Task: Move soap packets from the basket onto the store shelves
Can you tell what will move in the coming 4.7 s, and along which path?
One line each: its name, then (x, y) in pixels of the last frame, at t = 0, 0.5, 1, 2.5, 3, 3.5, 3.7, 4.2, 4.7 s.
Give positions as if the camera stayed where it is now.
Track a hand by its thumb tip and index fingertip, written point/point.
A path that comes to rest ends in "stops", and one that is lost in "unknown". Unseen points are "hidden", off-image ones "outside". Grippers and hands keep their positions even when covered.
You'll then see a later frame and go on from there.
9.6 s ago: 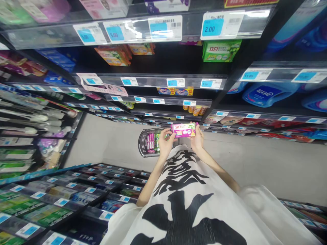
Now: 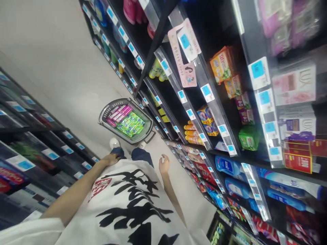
pink soap packet: hidden hidden hidden (124, 148) (133, 170) (144, 199) (147, 190) (144, 159) (144, 149)
right hand: (161, 159)/(160, 155) (144, 150)/(143, 147) (120, 127)/(119, 126) (127, 152)/(133, 149) (139, 183)/(140, 173) (151, 209)/(153, 202) (156, 195)/(154, 191) (156, 159)/(152, 158) (157, 148)/(154, 147)

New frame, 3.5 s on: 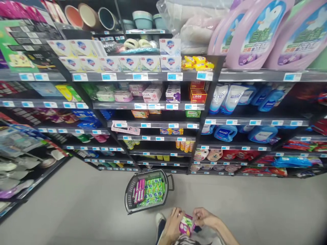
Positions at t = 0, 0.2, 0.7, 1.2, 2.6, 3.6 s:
pink soap packet: (186, 225) (183, 215) (161, 193) (156, 187) (147, 165) (153, 167)
left hand: (185, 229)/(185, 214) (183, 220)/(182, 207) (161, 198)/(160, 188) (154, 194)/(155, 182) (153, 171)/(146, 166) (149, 170)/(151, 169)
right hand: (196, 225)/(194, 219) (191, 210)/(189, 209) (169, 184)/(166, 187) (162, 177)/(161, 179) (147, 163)/(149, 158) (154, 169)/(155, 157)

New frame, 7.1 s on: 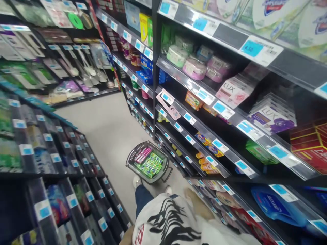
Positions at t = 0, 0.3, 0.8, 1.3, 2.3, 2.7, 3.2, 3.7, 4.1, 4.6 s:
pink soap packet: hidden hidden hidden hidden (150, 167) (152, 177) (156, 208) (169, 214) (174, 206) (176, 201)

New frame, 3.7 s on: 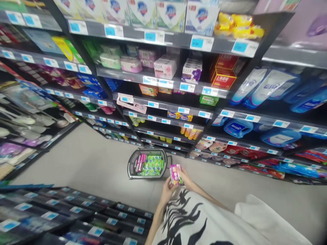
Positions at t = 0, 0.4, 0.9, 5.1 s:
pink soap packet: (176, 175) (176, 168) (176, 164) hidden
left hand: (179, 185)/(174, 175) (179, 177)/(173, 168) (177, 171)/(173, 165) (171, 204)/(170, 207)
right hand: (176, 168)/(176, 169) (177, 162)/(176, 161) (175, 164)/(175, 160) (179, 110)/(176, 108)

